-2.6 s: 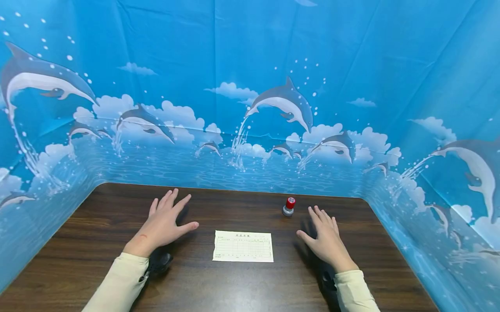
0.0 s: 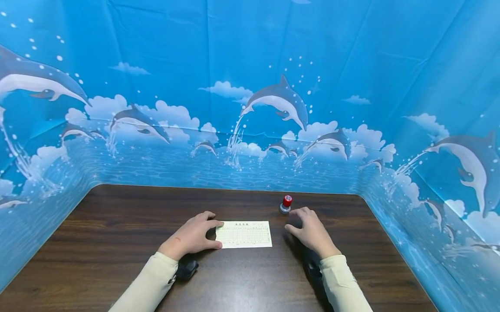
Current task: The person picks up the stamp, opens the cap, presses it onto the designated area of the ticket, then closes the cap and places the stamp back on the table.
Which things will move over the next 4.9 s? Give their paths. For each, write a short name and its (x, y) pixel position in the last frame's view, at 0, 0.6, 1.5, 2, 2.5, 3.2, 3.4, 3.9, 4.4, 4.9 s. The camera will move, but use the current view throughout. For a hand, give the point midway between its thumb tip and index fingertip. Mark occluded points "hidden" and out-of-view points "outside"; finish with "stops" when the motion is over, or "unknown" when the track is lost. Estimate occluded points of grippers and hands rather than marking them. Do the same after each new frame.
right hand: (281, 221) (282, 202) (280, 202) (280, 202) (280, 202) (280, 204) (281, 206) stops

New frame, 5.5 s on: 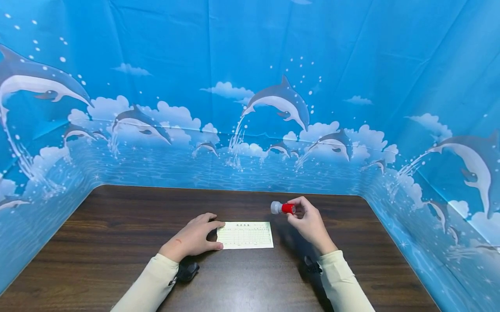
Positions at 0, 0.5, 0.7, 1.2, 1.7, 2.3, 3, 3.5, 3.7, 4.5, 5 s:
red-handled stamp: (284, 208) (280, 209) (278, 211) (273, 212) (269, 213) (264, 212) (250, 215) stops
translucent round stamp cap: (274, 207) (270, 208) (268, 209) (263, 211) (258, 212) (253, 211) (238, 214) (239, 216) stops
right hand: (282, 211) (278, 212) (275, 214) (271, 215) (266, 216) (261, 215) (248, 217) stops

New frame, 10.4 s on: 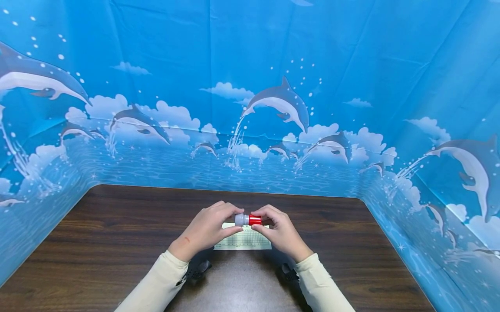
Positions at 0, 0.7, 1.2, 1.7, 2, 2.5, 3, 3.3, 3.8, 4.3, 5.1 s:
red-handled stamp: (251, 220) (251, 220) (251, 220) (251, 219) (251, 218) (253, 217) (255, 215) (258, 212) (264, 209) stops
translucent round stamp cap: (238, 220) (238, 220) (238, 220) (238, 219) (238, 218) (237, 217) (235, 215) (232, 211) (227, 210) (223, 207) (221, 205)
left hand: (237, 222) (237, 222) (237, 222) (236, 222) (236, 221) (236, 219) (233, 216) (232, 211) (226, 210) (221, 207) (220, 205)
right hand: (245, 223) (246, 223) (246, 222) (246, 222) (246, 222) (247, 220) (251, 217) (254, 214) (259, 211) (260, 212) (263, 207)

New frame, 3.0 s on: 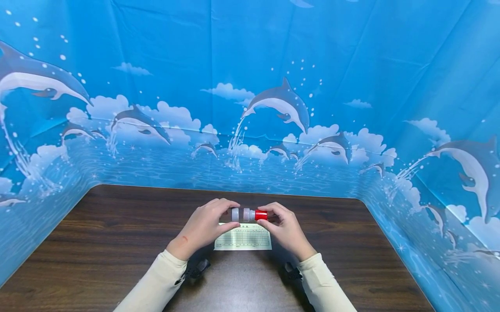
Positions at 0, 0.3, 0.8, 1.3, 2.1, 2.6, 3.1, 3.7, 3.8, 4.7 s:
red-handled stamp: (255, 215) (259, 212) (264, 209) (265, 209) (266, 208) (266, 208) stops
translucent round stamp cap: (235, 215) (232, 211) (227, 210) (223, 207) (222, 205) (216, 207) (199, 210) (191, 211) (190, 211) hidden
left hand: (234, 216) (232, 211) (226, 210) (222, 208) (220, 205) (212, 207) (194, 209) (186, 212) (186, 212) (212, 216)
right hand: (251, 217) (255, 214) (259, 211) (261, 212) (263, 208) stops

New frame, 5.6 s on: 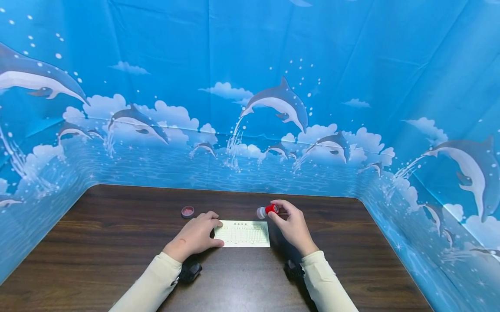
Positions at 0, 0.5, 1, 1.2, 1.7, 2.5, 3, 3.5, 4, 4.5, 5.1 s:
red-handled stamp: (267, 211) (268, 211) (269, 211) (269, 211) (268, 212) (264, 216) (261, 221) (261, 225) stops
right hand: (263, 209) (264, 208) (264, 209) (263, 209) (262, 210) (257, 215) (254, 221) (253, 225) stops

